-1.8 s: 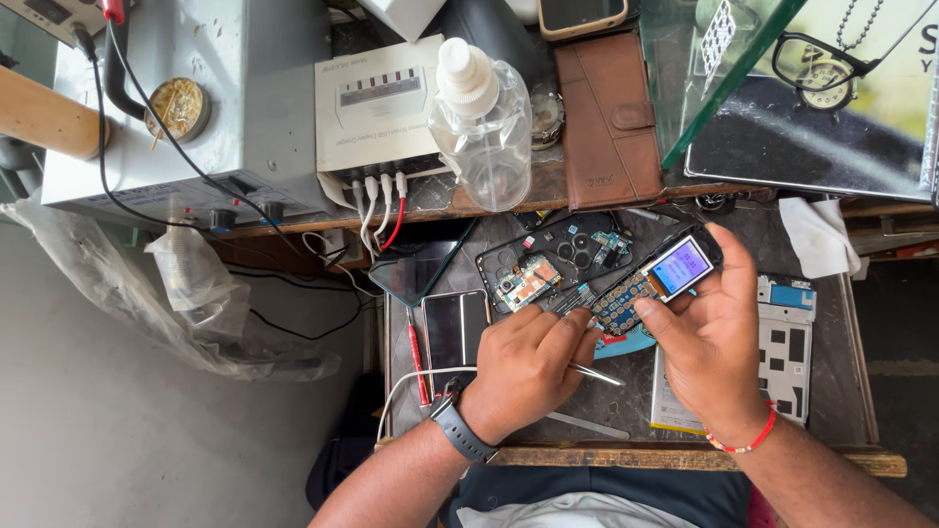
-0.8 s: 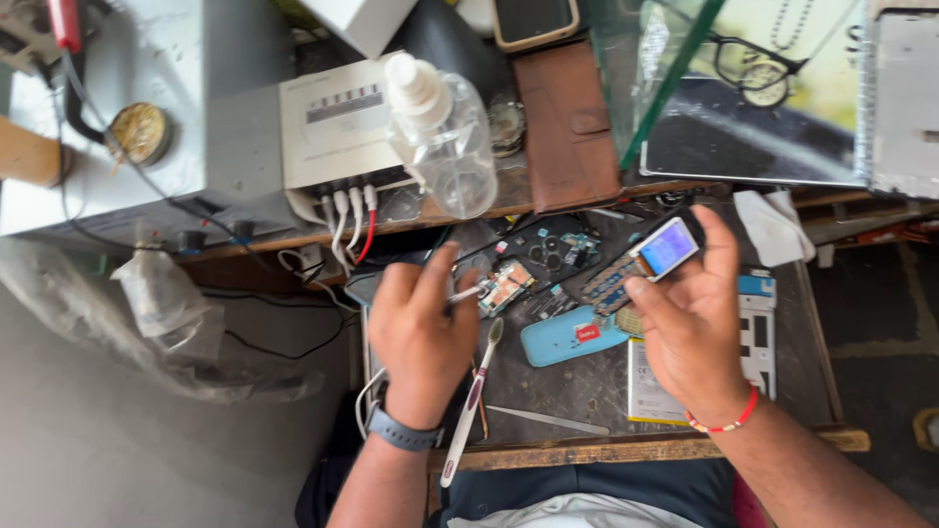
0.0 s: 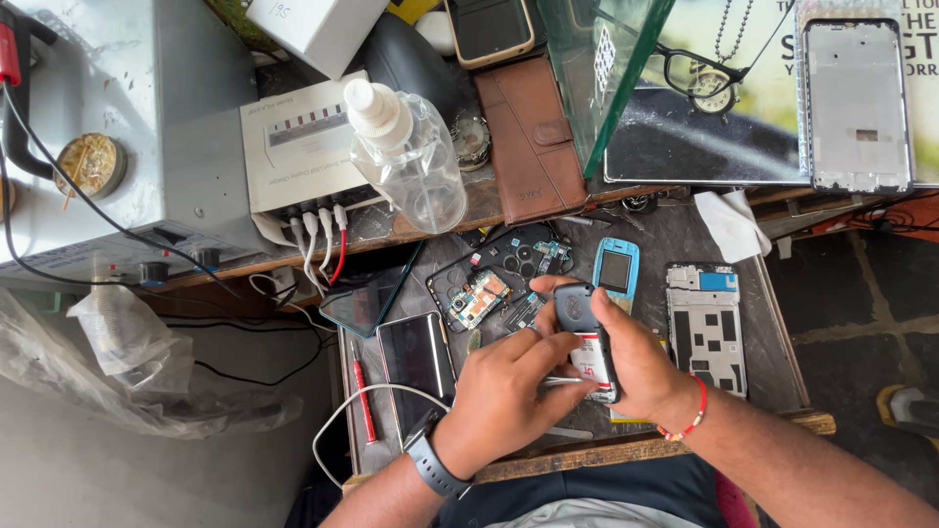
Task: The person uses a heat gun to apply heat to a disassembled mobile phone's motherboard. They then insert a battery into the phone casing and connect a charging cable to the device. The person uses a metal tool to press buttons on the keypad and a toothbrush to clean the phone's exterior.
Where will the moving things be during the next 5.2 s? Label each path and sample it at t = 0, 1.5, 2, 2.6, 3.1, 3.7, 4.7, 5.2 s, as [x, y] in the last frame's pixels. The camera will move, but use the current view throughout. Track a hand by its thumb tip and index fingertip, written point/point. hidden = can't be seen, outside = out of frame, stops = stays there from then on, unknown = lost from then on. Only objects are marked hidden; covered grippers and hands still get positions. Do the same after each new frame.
black phone housing: [585, 337] [585, 333] [585, 334] [580, 332] [622, 300] [732, 229] [600, 326] [598, 335]
red and white phone battery: [590, 361] [586, 362] [586, 362] [574, 362] [593, 316] [697, 227] stops
metal tweezers: [565, 381] [570, 378] [572, 378] [517, 355] [508, 350] [509, 349] [587, 412] [569, 390]
left hand: [586, 389]/[575, 342] [583, 399]/[577, 340] [585, 405]/[578, 339] [557, 370]/[535, 355] [558, 360]/[537, 341] [548, 356]/[533, 348] [584, 400]/[598, 367] [588, 409]/[592, 382]
right hand: [607, 289]/[541, 286] [606, 298]/[546, 290] [608, 294]/[546, 291] [573, 326]/[539, 304] [603, 333]/[593, 276] [703, 234]/[707, 199] [659, 290]/[582, 262] [661, 289]/[572, 266]

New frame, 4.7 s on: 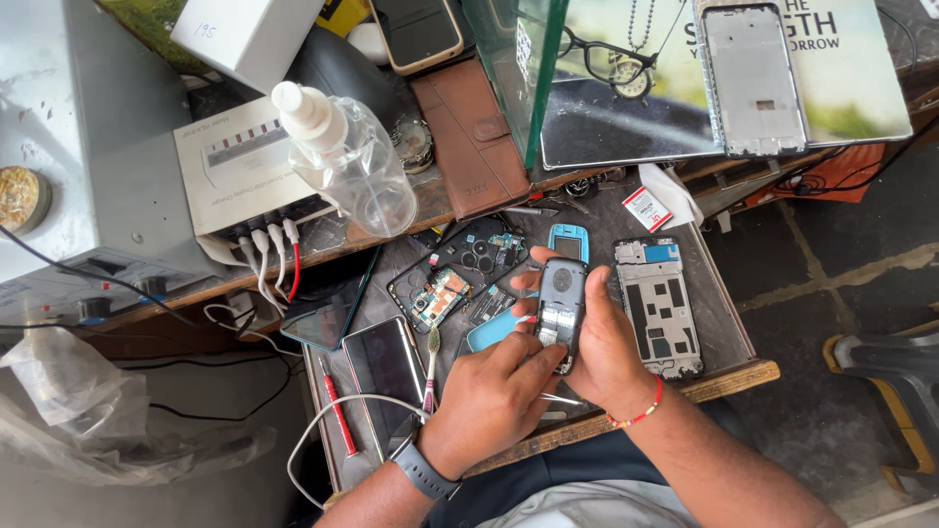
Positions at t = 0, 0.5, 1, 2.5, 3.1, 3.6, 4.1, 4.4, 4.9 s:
phone circuit board with small screen: hidden hidden [548, 303] [538, 312] [532, 323] [529, 327] [538, 317] [620, 280] [671, 284]
black phone housing: [559, 312] [559, 321] [532, 302] [526, 308] [522, 310] [519, 307] [482, 278] [522, 293] [538, 312]
metal tweezers: [556, 397] [537, 379] [483, 352] [453, 343] [437, 330] [437, 325] [428, 327] [500, 357] [508, 346]
left hand: [552, 386]/[561, 352] [557, 395]/[557, 367] [532, 375]/[516, 352] [499, 358]/[506, 335] [487, 357]/[493, 336] [482, 343]/[491, 328] [470, 326]/[468, 303] [480, 356]/[511, 330] [512, 356]/[516, 322]
right hand: [609, 271]/[537, 253] [611, 269]/[528, 258] [561, 293]/[533, 270] [537, 325]/[543, 302] [537, 331]/[539, 307] [541, 327]/[538, 310] [552, 316]/[556, 274] [627, 279]/[639, 229] [683, 266]/[681, 242]

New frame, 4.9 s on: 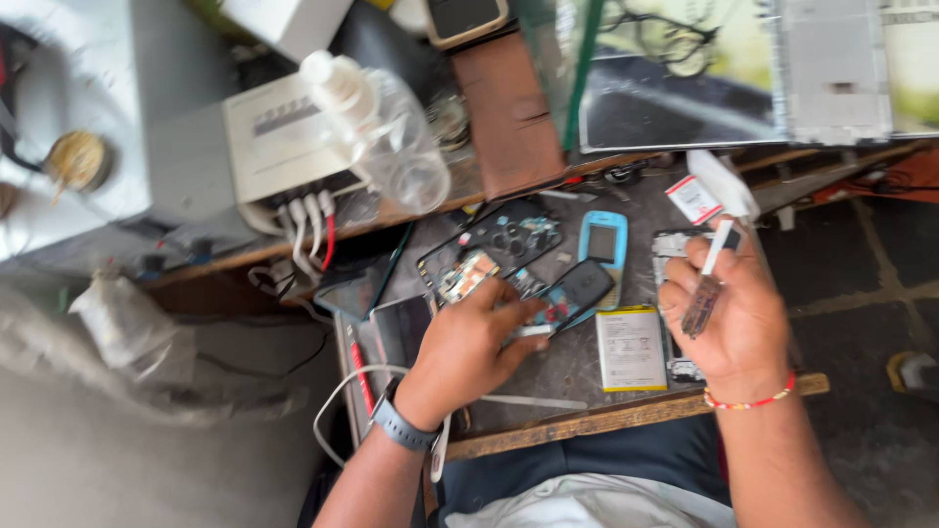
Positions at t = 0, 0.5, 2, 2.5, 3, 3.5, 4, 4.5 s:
phone circuit board with small screen: [709, 279] [653, 287] [618, 327] [620, 329] [628, 322] stops
metal tweezers: [531, 331] [532, 372] stops
white toothbrush: [442, 443] hidden [570, 387] [580, 393] [582, 405] [553, 384] [583, 409] [569, 400]
left hand: [534, 341]/[540, 307] [515, 377]/[495, 369] [536, 437]/[577, 385] [535, 440]/[577, 389] [530, 437]/[571, 393] [527, 439]/[571, 397] [543, 456]/[576, 405] [526, 443]/[558, 395]
right hand: [724, 260]/[724, 234] [699, 238]/[664, 239] [673, 280]/[614, 254] [677, 276]/[614, 246] [689, 277]/[629, 238] [699, 277]/[637, 230] stops

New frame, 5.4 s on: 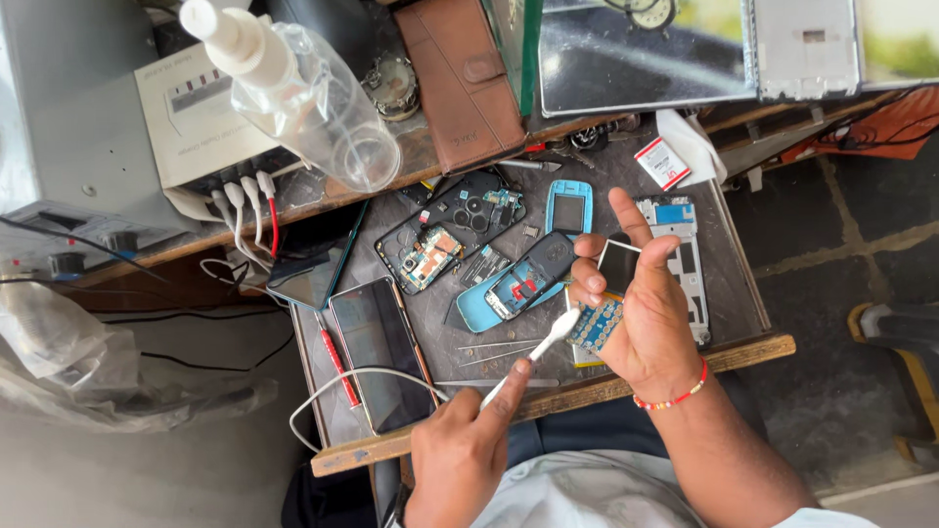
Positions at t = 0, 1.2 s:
white toothbrush: [522, 367] [444, 344]
left hand: [504, 417]/[538, 374] [437, 396]/[439, 346]

